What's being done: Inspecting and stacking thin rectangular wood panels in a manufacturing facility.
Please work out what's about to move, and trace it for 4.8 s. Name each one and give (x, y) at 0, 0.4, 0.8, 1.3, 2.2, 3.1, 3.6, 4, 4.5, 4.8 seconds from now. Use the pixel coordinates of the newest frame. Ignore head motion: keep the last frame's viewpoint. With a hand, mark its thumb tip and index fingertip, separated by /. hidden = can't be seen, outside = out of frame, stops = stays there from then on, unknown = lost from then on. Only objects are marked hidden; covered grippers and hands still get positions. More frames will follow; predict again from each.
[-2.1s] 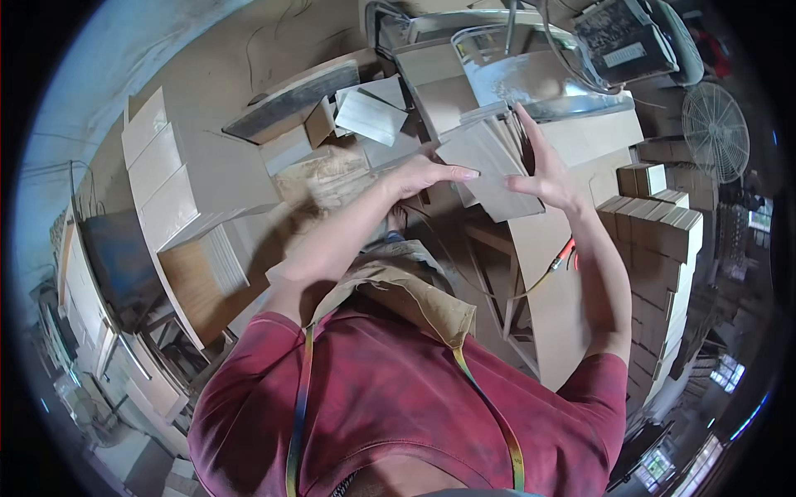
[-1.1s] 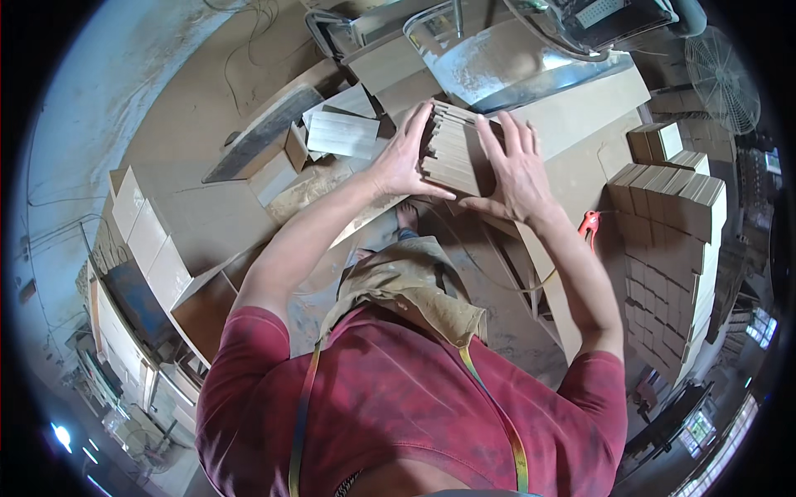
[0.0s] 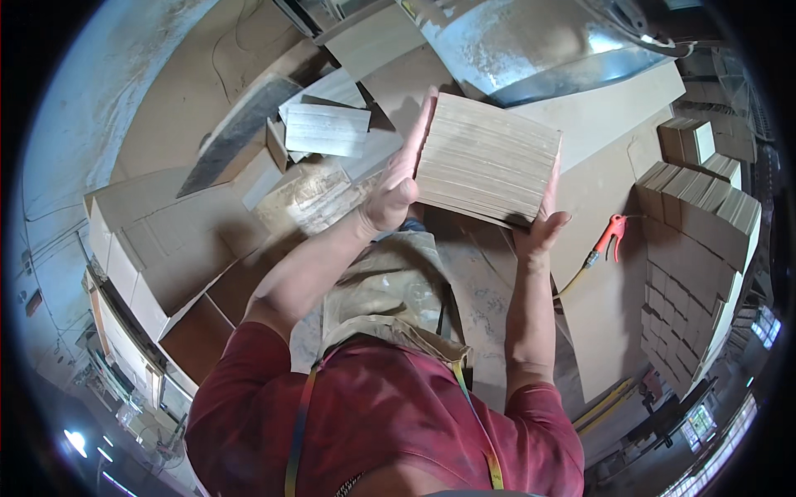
thick stack of thin wood panels: (485, 159) (488, 155) (490, 151) (503, 140) (532, 128) (287, 242) (274, 251) (272, 278) (282, 285) (260, 321)
left hand: (429, 206)/(429, 93) (415, 188)/(427, 83) (419, 169)/(434, 79) (447, 139)/(452, 73) (533, 122)/(512, 77) (337, 275)/(341, 236) (302, 270)/(315, 243) (296, 298)/(306, 269) (294, 306)/(312, 277) (380, 310)/(382, 295)

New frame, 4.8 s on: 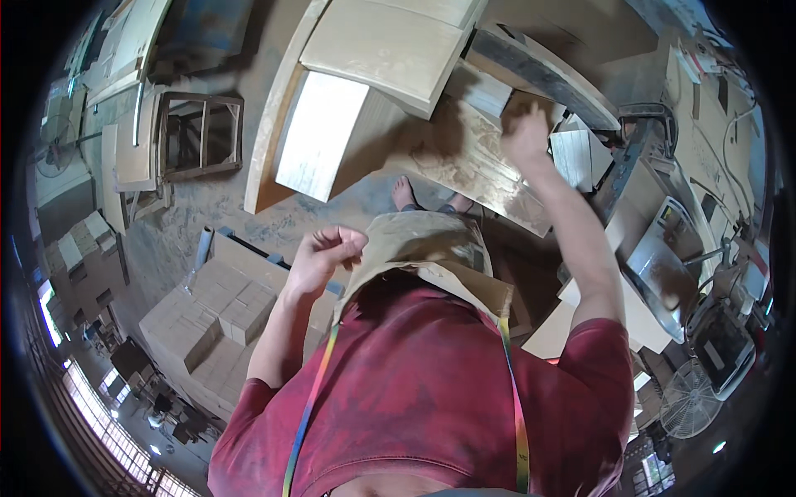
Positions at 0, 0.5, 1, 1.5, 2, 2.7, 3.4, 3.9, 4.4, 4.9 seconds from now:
small stack of thin wood panels: (480, 91) (480, 91) (480, 91) (462, 96) (474, 168) (488, 173) (455, 208) (461, 189) (477, 186) (521, 215)
few pale wood-grain panels: (572, 159) (572, 159) (572, 159) (572, 159) (572, 159) (572, 159) (561, 138) (561, 138) (564, 136) hidden
left hand: (364, 234)/(370, 223) (502, 399)/(493, 349) (442, 249)/(438, 238) (380, 257)/(381, 249) (461, 190)/(464, 169) (461, 159)/(473, 158) (463, 186)/(473, 188) (451, 161)/(475, 168) (477, 141)/(491, 146) (473, 126)/(488, 132)
right hand: (504, 134)/(511, 131) (536, 110)/(540, 112) (496, 116)/(498, 109) (455, 126)/(480, 94) (473, 165)/(471, 142) (442, 180)/(472, 155) (556, 163)/(580, 125) (558, 164)/(584, 129) (543, 158)/(579, 130) (482, 176)/(517, 141)

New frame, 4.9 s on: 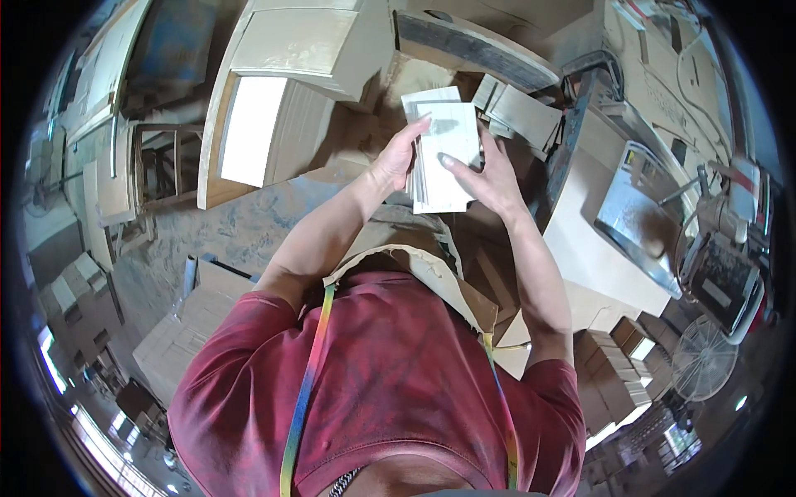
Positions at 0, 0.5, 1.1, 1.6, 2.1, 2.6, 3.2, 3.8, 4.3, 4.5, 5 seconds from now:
small stack of thin wood panels: (444, 152) (522, 188) (548, 205) (545, 213) (544, 201) (369, 124) (294, 100) (281, 108) (287, 111) (276, 114) (270, 120)
left hand: (431, 123)/(448, 127) (498, 163)/(500, 104) (544, 179)/(550, 142) (551, 182)/(551, 168) (550, 178)/(535, 175) (308, 144)/(293, 152) (292, 133)/(316, 152) (284, 143)/(294, 171) (276, 154)/(295, 182) (208, 166)/(231, 166) (239, 115)/(240, 101)
right hand: (449, 169)/(477, 130) (513, 215)/(540, 196) (546, 226)/(564, 214) (557, 238)/(556, 214) (529, 224)/(556, 202) (414, 117)/(412, 106) (340, 91)/(350, 104) (320, 113)/(353, 114) (316, 112)/(363, 119) (315, 129)/(365, 138) (293, 153)/(343, 150)

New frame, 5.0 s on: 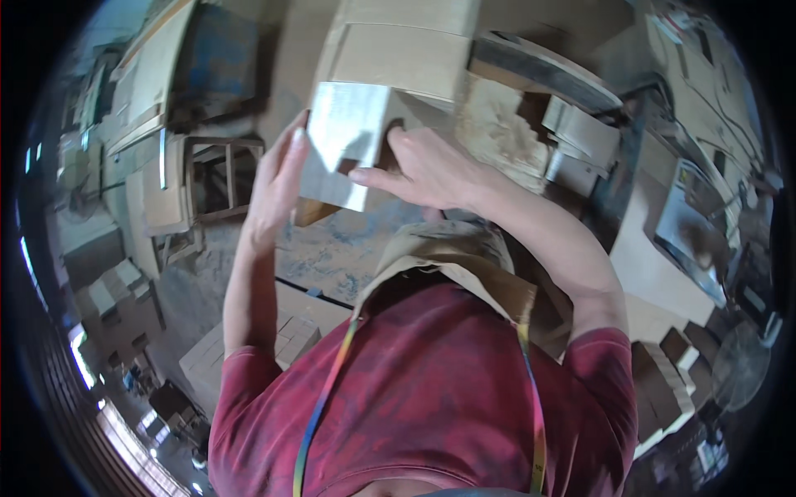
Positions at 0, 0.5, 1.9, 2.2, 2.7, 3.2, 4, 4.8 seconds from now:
small stack of thin wood panels: (346, 142) (273, 170) stops
stack of thin wood panels: (585, 134) (570, 130) (533, 154) (526, 150) (538, 159) (536, 158) (524, 162) (482, 165)
left hand: (305, 132)/(304, 118) (371, 279)/(374, 281) (531, 164)/(503, 136) (505, 156)/(473, 127) (518, 202)/(495, 194) (473, 217)/(469, 217) (526, 157)/(528, 166) (466, 163)/(474, 160)
right hand: (361, 172)/(409, 171) (575, 134)/(590, 132) (555, 142)/(574, 160) (529, 148)/(558, 131) (537, 164)/(557, 132) (538, 164)/(555, 132) (525, 143)/(549, 142) (480, 183)/(488, 161)

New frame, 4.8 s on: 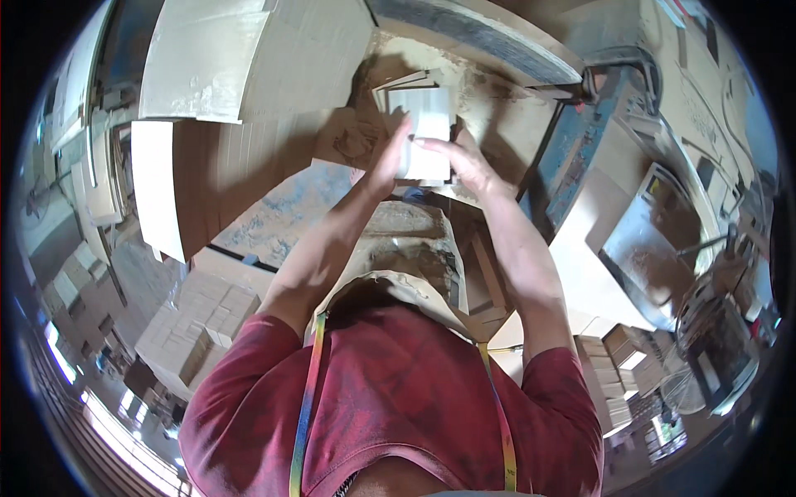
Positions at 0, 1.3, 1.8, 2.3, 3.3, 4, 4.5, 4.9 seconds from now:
stack of thin wood panels: (419, 128) (540, 183) (534, 200) (525, 202) (535, 203) (534, 201) (537, 204) (546, 206)
left hand: (406, 122)/(418, 118) (499, 193)/(567, 133) (485, 201)/(559, 137) (514, 204)/(558, 138) (528, 162)/(554, 136) (534, 159)/(557, 140) (539, 167)/(561, 151) (553, 185)/(570, 162)
right hand: (417, 147)/(432, 120) (515, 219)/(584, 189) (543, 237)/(583, 222) (547, 263)/(565, 223) (539, 285)/(561, 228) (548, 279)/(561, 225) (502, 233)/(586, 221) (521, 233)/(579, 207)

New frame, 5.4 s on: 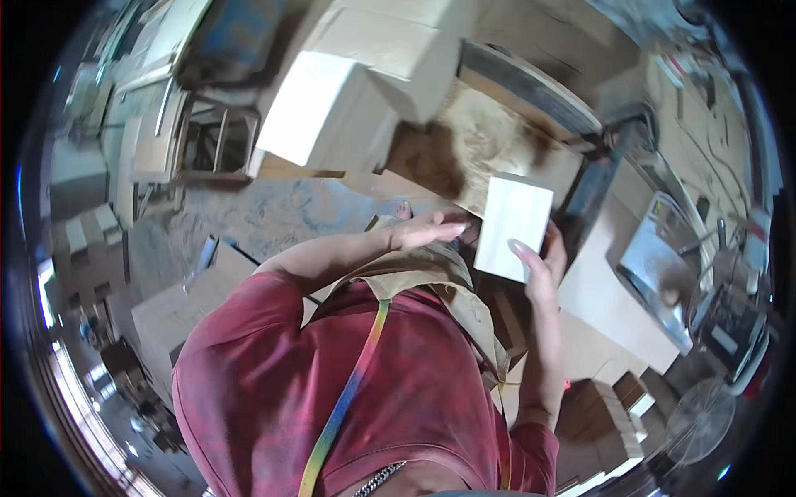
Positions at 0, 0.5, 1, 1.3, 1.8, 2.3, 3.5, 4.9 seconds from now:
stack of thin wood panels: (514, 227) (435, 173) (440, 180) (443, 180) (438, 177) (414, 169) hidden hidden
left hand: (458, 226)/(466, 218) (417, 199)/(425, 198) (421, 199)/(430, 195) (426, 196)/(431, 192) (420, 187)/(425, 181) (404, 178)/(411, 177) (410, 140)/(402, 133) (467, 372)/(467, 365)
right hand: (519, 247)/(541, 219) (445, 185)/(438, 181) (442, 190)/(439, 196) (440, 184)/(441, 193) (445, 169)/(441, 174) (437, 154)/(422, 155) (376, 329)/(367, 324) (333, 350)/(334, 343)

